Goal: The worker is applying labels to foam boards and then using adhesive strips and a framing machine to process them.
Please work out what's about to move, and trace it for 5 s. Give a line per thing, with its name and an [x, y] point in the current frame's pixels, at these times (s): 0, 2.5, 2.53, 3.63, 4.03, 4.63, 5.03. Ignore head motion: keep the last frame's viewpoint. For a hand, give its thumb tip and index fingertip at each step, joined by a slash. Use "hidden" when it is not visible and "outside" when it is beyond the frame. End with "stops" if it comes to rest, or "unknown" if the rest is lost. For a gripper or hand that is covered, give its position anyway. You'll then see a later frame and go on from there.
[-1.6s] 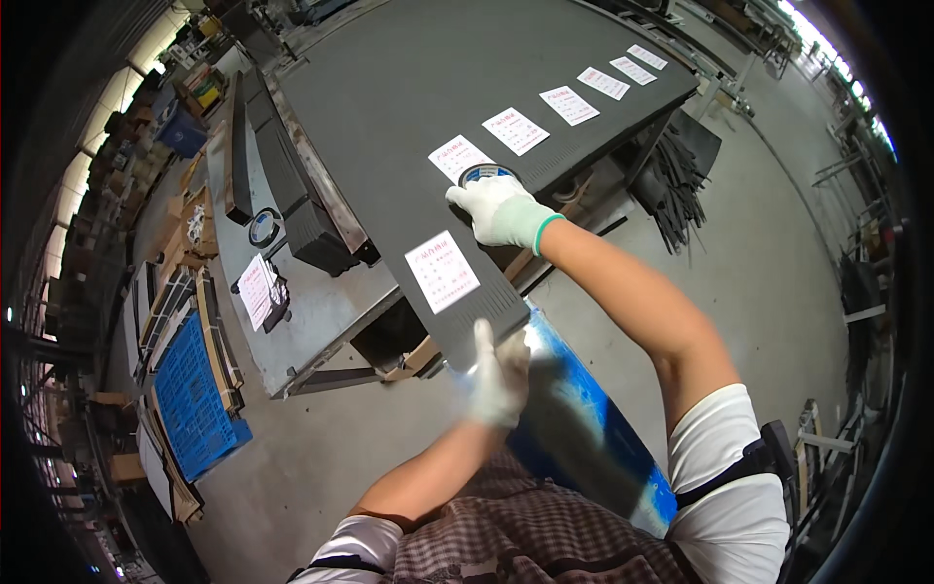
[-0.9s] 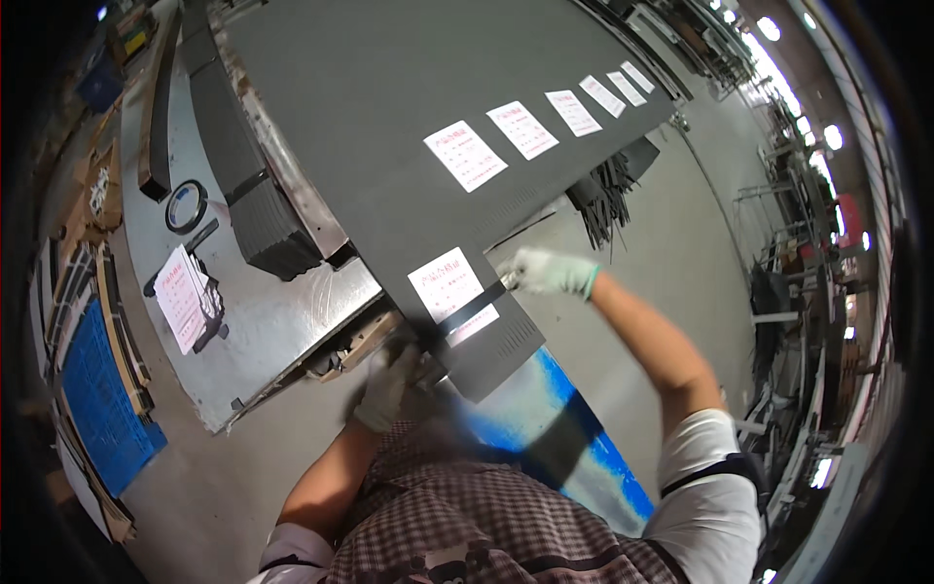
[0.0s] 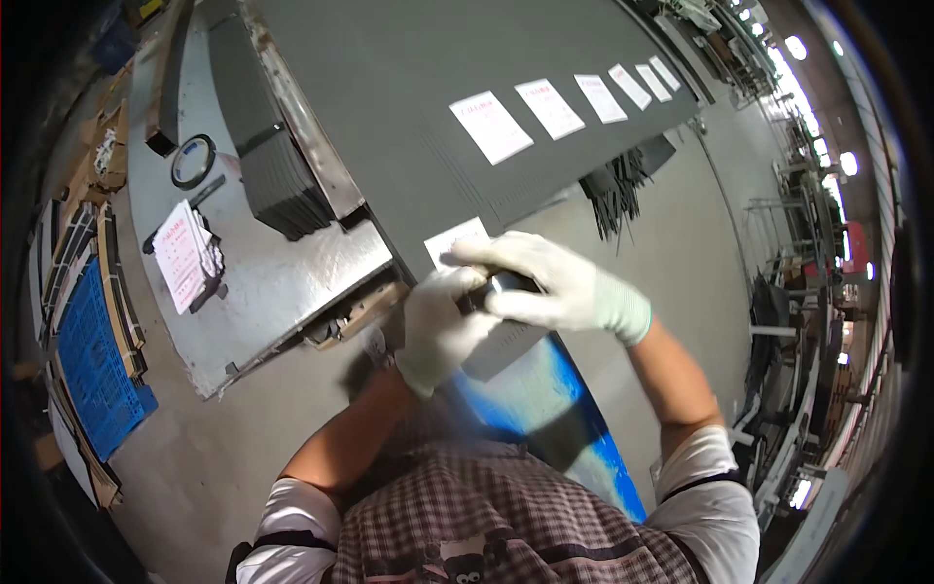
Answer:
bundle of dark grey foam strips with label: [412, 197] [477, 303] stops
black tape roll with blue core: [499, 288] [553, 266] [544, 262] [570, 236] [543, 263] [494, 310] [526, 253]
left hand: [496, 309]/[483, 293] [503, 314]/[483, 273] [501, 314]/[481, 273] [405, 350]/[408, 356] [455, 327]/[455, 319] [498, 332]/[483, 303] [485, 329]/[468, 290]
right hand: [493, 310]/[468, 252] [542, 272]/[534, 259] [540, 268]/[534, 260] [559, 254]/[545, 241] [511, 275]/[496, 267] [502, 333]/[467, 278] [518, 252]/[517, 257]

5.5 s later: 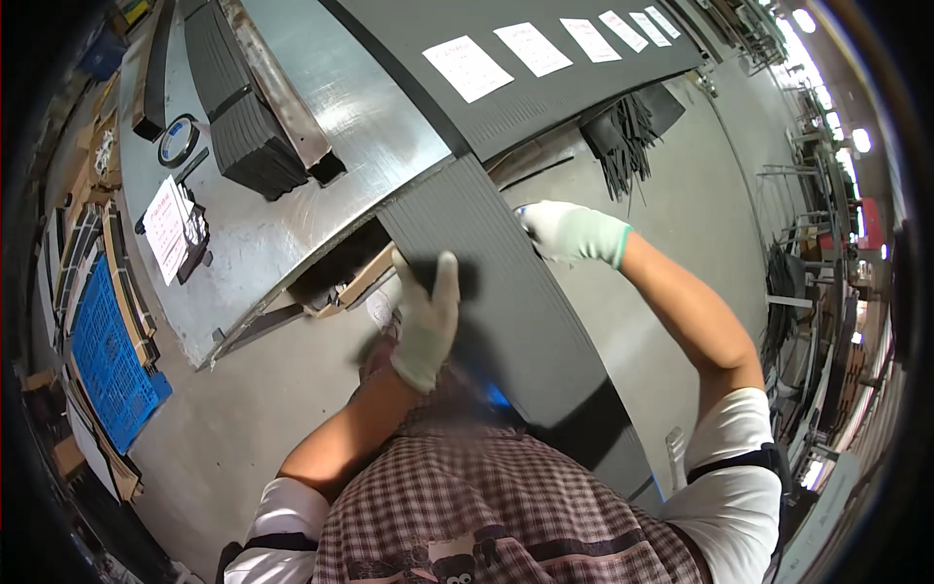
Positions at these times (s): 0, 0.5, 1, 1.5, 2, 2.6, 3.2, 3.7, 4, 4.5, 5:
bundle of dark grey foam strips with label: [518, 321] [552, 385] [552, 385] [524, 367] [532, 351] [539, 358] [528, 358] [415, 213] [297, 57] [235, 28] [252, 51]
black tape roll with blue core: [528, 223] [493, 273] [410, 296] [365, 309] [563, 206] [600, 252] [601, 344] [522, 198] [502, 181] [320, 48] hidden
rusty square metal tube: [277, 91] [277, 91] [277, 91] [277, 91] [277, 91] [272, 54] [331, 10] stops
worn blue-topped stand: [496, 394] [496, 394] [496, 394] [496, 394] [496, 394] [496, 394] [496, 394] [496, 394] [496, 394] [496, 394] [571, 356]
left hand: [443, 264]/[416, 246] [465, 324]/[446, 282] [435, 293]/[437, 276] [387, 316]/[396, 313] [492, 276]/[452, 213] [340, 94]/[295, 88] [403, 240]/[355, 230] [360, 188]/[326, 164] [340, 184]/[312, 113] [284, 155]/[267, 116] [491, 239]/[507, 208]
right hand: [532, 240]/[524, 235] [516, 341]/[453, 311] [512, 252]/[508, 252] [447, 315]/[456, 274] [530, 228]/[521, 211] [601, 232]/[592, 240] [570, 388]/[582, 329] [486, 253]/[494, 173] [434, 269]/[443, 156] [275, 95]/[294, 42] [601, 378]/[610, 376]

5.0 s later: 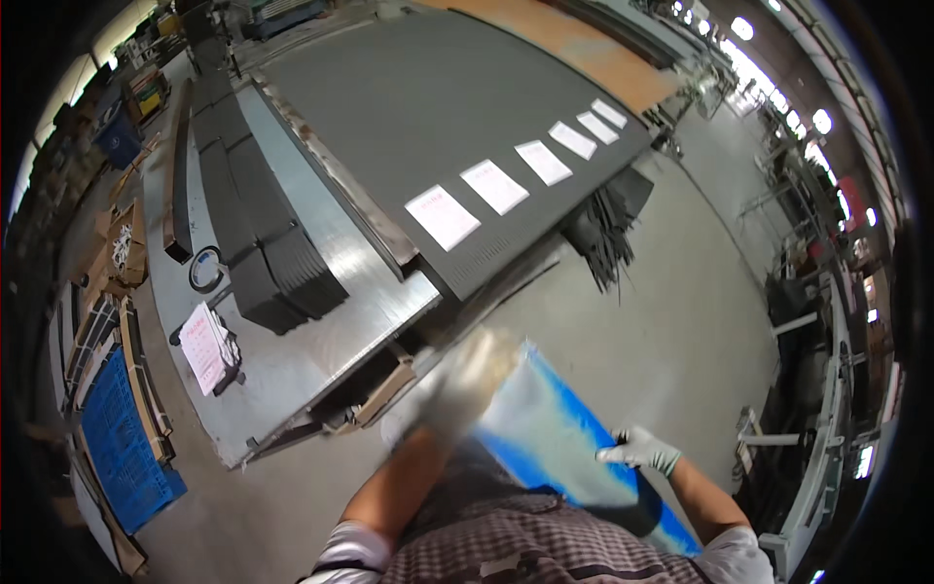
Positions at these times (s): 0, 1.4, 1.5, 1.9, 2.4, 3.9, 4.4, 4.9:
bundle of dark grey foam strips with label: [372, 146] [372, 146] [372, 146] [372, 146] [443, 248] [504, 284] stops
black tape roll with blue core: hidden [559, 315] [537, 316] [479, 339] [428, 358] [555, 305] [538, 312] [522, 318]
worn blue-topped stand: [569, 445] [605, 438] stops
left hand: [476, 361]/[490, 331] [536, 345]/[528, 345] [505, 347]/[507, 355] [472, 345]/[471, 346] [446, 357]/[453, 360] [496, 364]/[495, 364] [482, 369]/[478, 374] [527, 347]/[510, 337]
right hand: [600, 458]/[610, 455] [570, 362]/[522, 342] [561, 330]/[515, 303] [522, 311]/[505, 305] [496, 352]/[502, 321] [563, 312]/[535, 295] [535, 275]/[531, 270] [532, 337]/[508, 301]

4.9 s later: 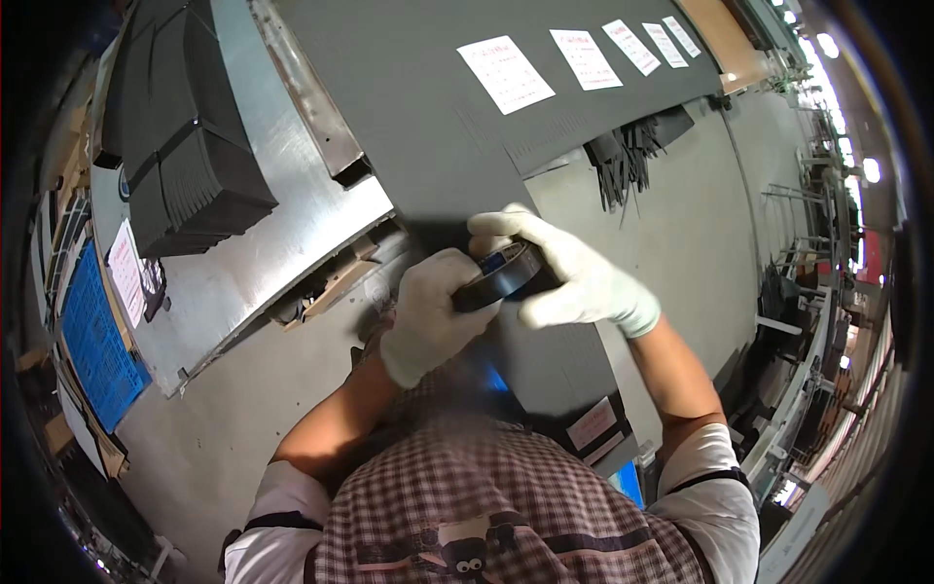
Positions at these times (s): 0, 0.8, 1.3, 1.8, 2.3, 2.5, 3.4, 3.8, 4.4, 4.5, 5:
bundle of dark grey foam strips with label: [474, 212] [507, 303] [510, 293] [510, 293] [510, 293] [520, 299] [542, 349] [533, 335] stops
black tape roll with blue core: [499, 276] [588, 235] [594, 231] [546, 251] [498, 272] [604, 193] [565, 223] [518, 283] [511, 285] stops
left hand: [497, 313]/[478, 292] [469, 307]/[452, 329] [415, 326]/[415, 318] [452, 259]/[461, 238] [492, 305]/[481, 282] [500, 268]/[469, 215] [476, 303]/[428, 264] [492, 344]/[458, 306] [455, 268]/[457, 253] [451, 269]/[452, 255] [499, 322]/[493, 303]
right hand: [505, 317]/[484, 253] [585, 275]/[586, 274] [588, 242]/[561, 216] [525, 231]/[520, 208] [508, 303]/[486, 231] [578, 221]/[568, 203] [560, 258]/[553, 251] [542, 337]/[487, 298] [524, 239]/[514, 229] [520, 232]/[528, 221] [510, 318]/[488, 239]

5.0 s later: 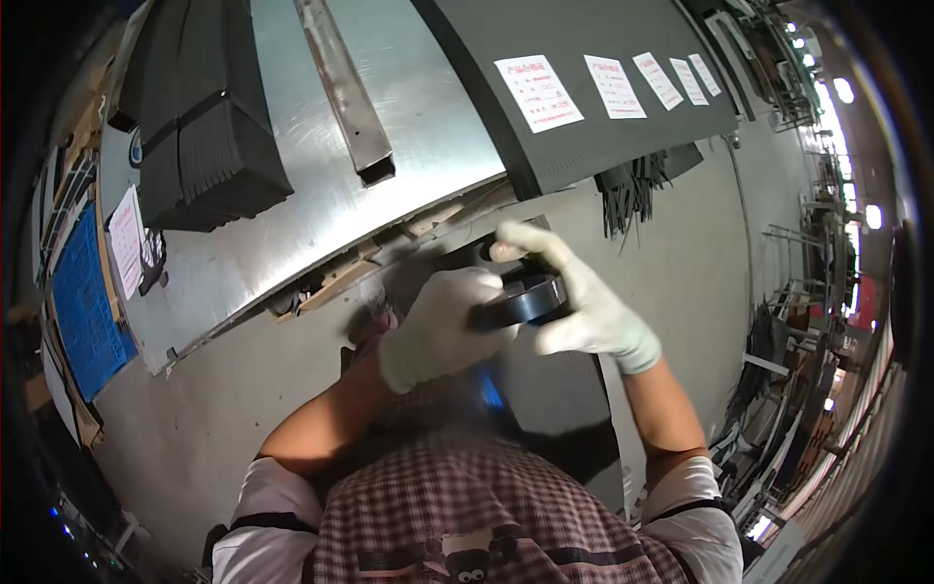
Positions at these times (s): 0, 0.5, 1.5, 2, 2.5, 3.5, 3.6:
bundle of dark grey foam strips with label: [552, 387] [568, 365] [560, 413] [557, 417] [443, 224] hidden hidden
black tape roll with blue core: [521, 301] [574, 244] [615, 322] [588, 131] [588, 131] hidden hidden
left hand: [508, 335]/[503, 316] [521, 291]/[505, 215] [403, 123]/[387, 101] [430, 268]/[408, 226] [338, 289]/[346, 251] [215, 455]/[217, 438] [220, 479]/[223, 464]
right hand: [523, 332]/[509, 253] [569, 240]/[572, 236] [584, 355]/[599, 316] [583, 395]/[589, 329] [536, 463]/[565, 391] unknown

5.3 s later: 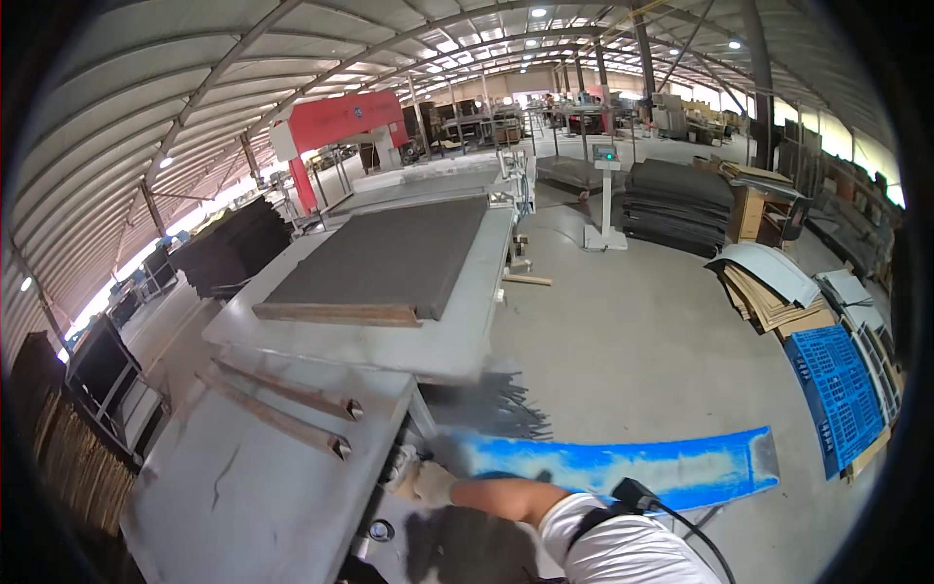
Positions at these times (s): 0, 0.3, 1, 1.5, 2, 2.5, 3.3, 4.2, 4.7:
pair of rusty metal tubes: [280, 404] [280, 404] [277, 379] [334, 357] [454, 289] [434, 260] [510, 188] [530, 180] [519, 169]
tape-wrapped tan bar: hidden hidden hidden hidden hidden hidden [433, 190] [441, 180] [458, 160]
worn blue-topped stand: [613, 467] [623, 453] [778, 449] [778, 449] [778, 449] hidden hidden hidden hidden
left hand: outside [299, 494]/[306, 491] [337, 446]/[336, 442] [342, 383]/[324, 371] [409, 297]/[380, 284] [434, 231]/[415, 224] [503, 171]/[487, 173] [560, 146]/[548, 150] [509, 141]/[499, 143]
right hand: [416, 505]/[422, 492] [473, 505]/[493, 502] [335, 428]/[318, 393] [445, 375]/[406, 352] [561, 274]/[549, 277] [555, 250]/[546, 249] [466, 207]/[462, 208] [474, 185]/[462, 181] [485, 170]/[479, 164]

